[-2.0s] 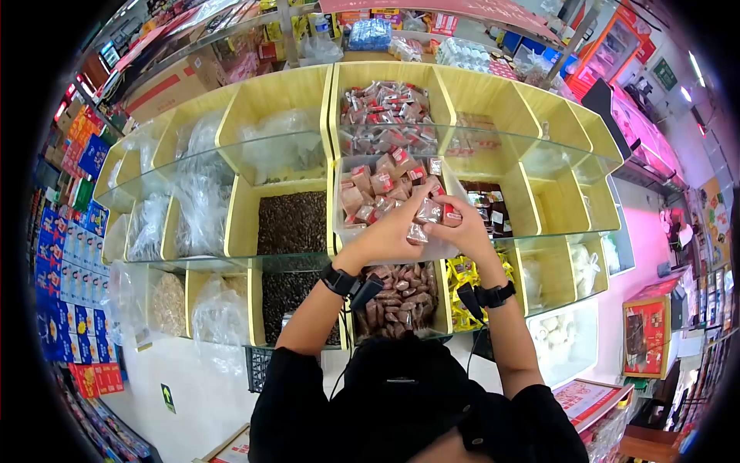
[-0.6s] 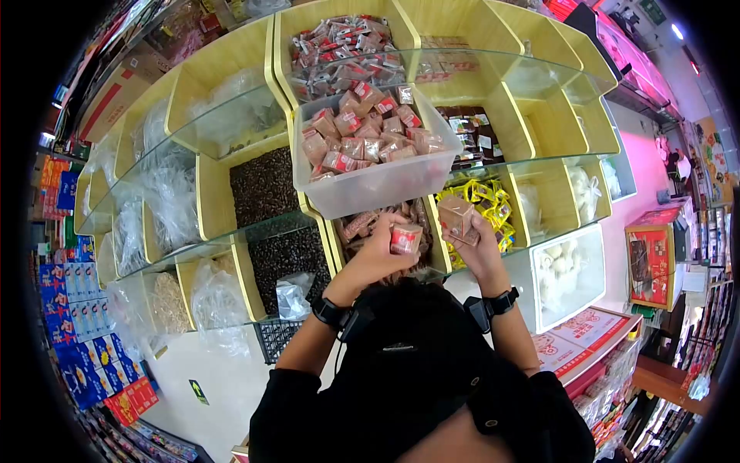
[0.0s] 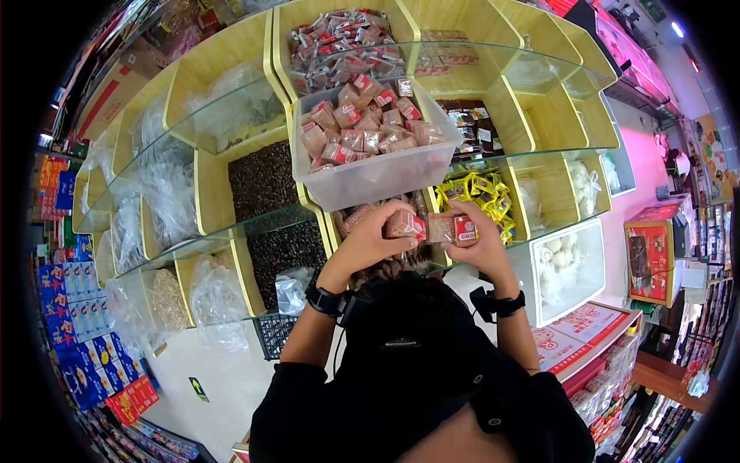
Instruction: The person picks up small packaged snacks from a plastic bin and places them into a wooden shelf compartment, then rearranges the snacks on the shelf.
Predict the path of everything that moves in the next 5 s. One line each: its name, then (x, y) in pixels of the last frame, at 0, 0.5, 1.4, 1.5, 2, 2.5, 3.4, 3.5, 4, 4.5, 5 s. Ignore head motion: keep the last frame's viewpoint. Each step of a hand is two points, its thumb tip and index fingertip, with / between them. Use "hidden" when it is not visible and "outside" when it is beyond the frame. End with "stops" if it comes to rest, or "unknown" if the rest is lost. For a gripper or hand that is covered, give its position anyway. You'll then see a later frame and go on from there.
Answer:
bunch of brown snack packets with red labels: (437, 228) (428, 226) (433, 221) (433, 220) (439, 234) (487, 227) (556, 83) (548, 57) (493, 12) (469, 30) (467, 54)
left hand: (414, 243)/(407, 217) (424, 225)/(416, 202) (423, 213)/(422, 189) (426, 213)/(417, 183) (432, 235)/(436, 200) (455, 213)/(473, 199) (545, 61)/(551, 72) (537, 35)/(547, 49) outside/(493, 8) (467, 22)/(467, 27) (465, 48)/(466, 51)
right hand: (446, 246)/(451, 203) (442, 244)/(432, 208) (437, 242)/(433, 196) (435, 241)/(435, 191) (436, 259)/(443, 200) (491, 254)/(490, 199) (572, 91)/(549, 75) (560, 65)/(539, 52) (496, 20)/(491, 7) (477, 25)/(469, 20) (482, 50)/(471, 46)

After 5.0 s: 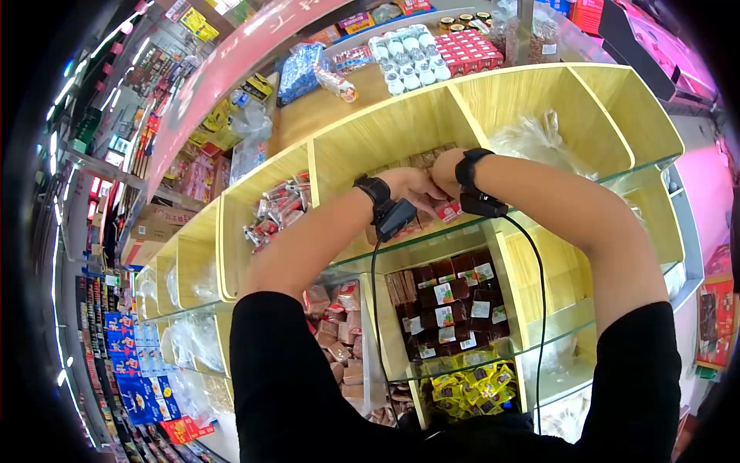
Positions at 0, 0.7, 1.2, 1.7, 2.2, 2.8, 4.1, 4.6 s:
bunch of brown snack packets with red labels: (445, 206) (433, 172) hidden hidden hidden hidden hidden hidden
left hand: (441, 196)/(447, 195) (441, 191)/(435, 188) (474, 202)/(470, 190) (474, 203)/(472, 194) (466, 207)/(464, 200) (460, 201)/(460, 196) (261, 419)/(256, 411) (274, 396)/(270, 391)
right hand: (464, 197)/(452, 187) (443, 175)/(438, 165) (434, 186)/(432, 157) (438, 167)/(444, 149) (438, 172)/(441, 152) (442, 169)/(445, 155) (292, 392)/(283, 372) (298, 387)/(285, 372)

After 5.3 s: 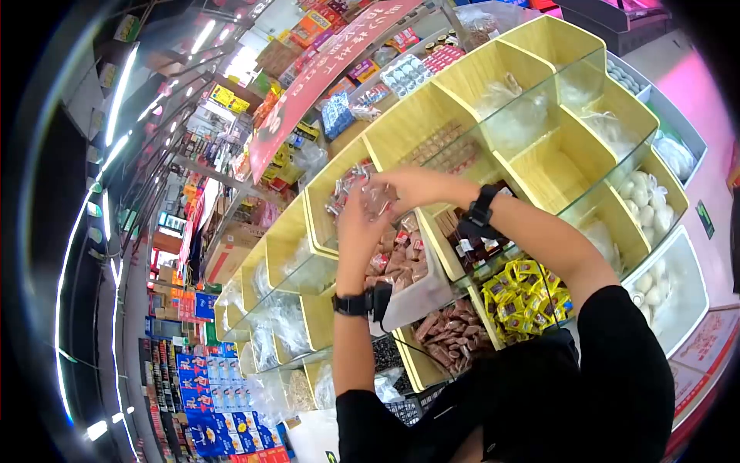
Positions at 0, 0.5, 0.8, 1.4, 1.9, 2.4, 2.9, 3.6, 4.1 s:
left hand: (393, 214)/(372, 184) (451, 122)/(442, 102) (458, 130)/(455, 115) (475, 142)/(474, 141) (473, 143)/(471, 142) (470, 144)/(469, 141) (477, 143)/(474, 142) (484, 149)/(479, 150) (479, 150)/(474, 152)
right hand: (395, 215)/(370, 191) (451, 120)/(443, 111) (455, 120)/(449, 115) (450, 113)/(436, 109) (453, 113)/(439, 109) stops

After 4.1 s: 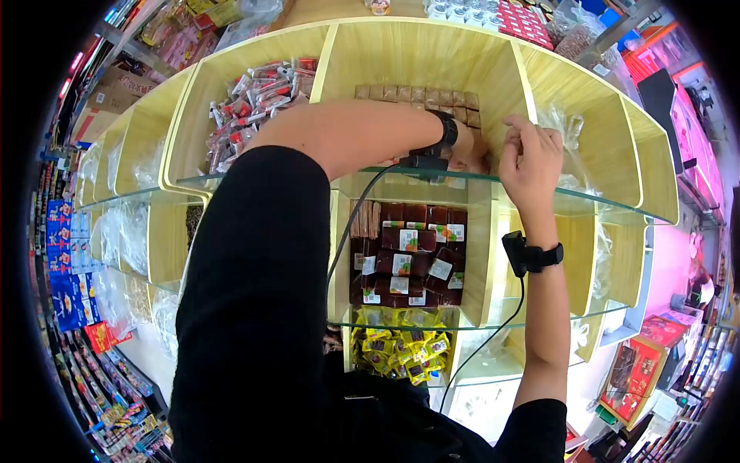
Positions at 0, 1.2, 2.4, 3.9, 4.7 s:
left hand: (482, 180)/(469, 167) (461, 178)/(464, 171) (473, 173)/(481, 171) stops
right hand: (518, 140)/(507, 121) (516, 144)/(508, 133) (516, 144)/(509, 137) stops

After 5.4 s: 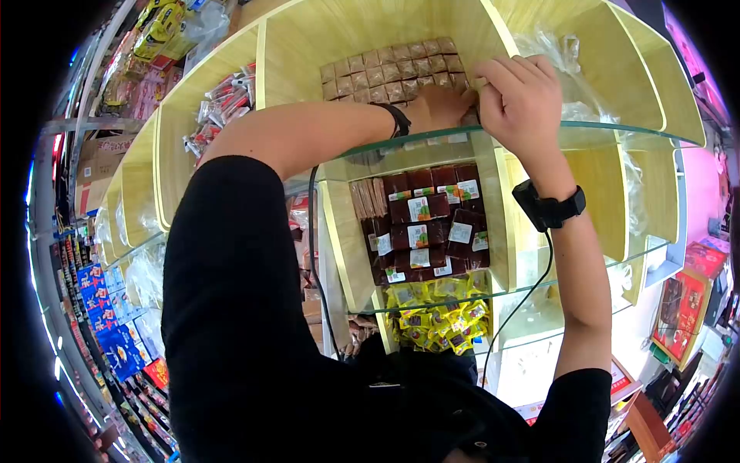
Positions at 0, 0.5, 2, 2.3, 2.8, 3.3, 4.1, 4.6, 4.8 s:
left hand: (465, 124)/(465, 112) (462, 119)/(467, 107) (456, 112)/(459, 104) (460, 113)/(463, 103) (460, 119)/(462, 108) (470, 120)/(468, 83) (471, 124)/(463, 91) (467, 114)/(465, 88) (470, 113)/(466, 86)

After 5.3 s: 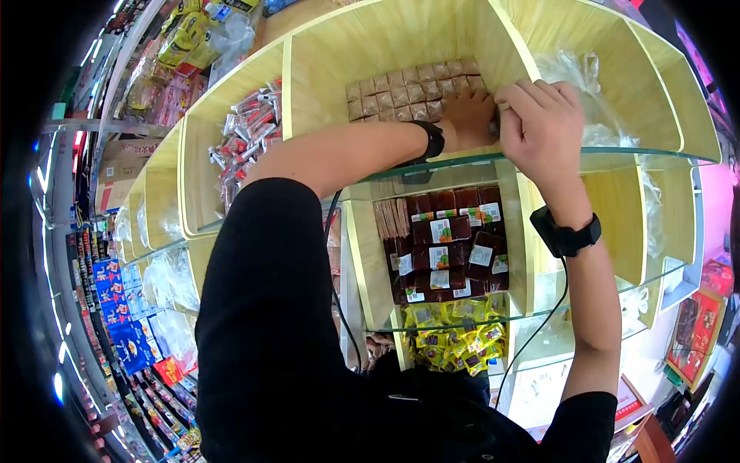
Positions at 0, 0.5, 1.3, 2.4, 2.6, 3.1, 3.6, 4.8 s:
left hand: (496, 139)/(491, 106) (490, 139)/(489, 108) (180, 452)/(190, 455) (235, 398)/(227, 389) (244, 369)/(241, 362) (241, 364)/(252, 362) (248, 359)/(253, 349) (240, 361)/(239, 357)
right hand: (513, 106)/(508, 102) (511, 105)/(506, 103) (497, 113)/(497, 112) (145, 331)/(148, 308) (230, 227)/(264, 193) (479, 105)/(480, 88) (483, 132)/(480, 108) (258, 285)/(262, 265)

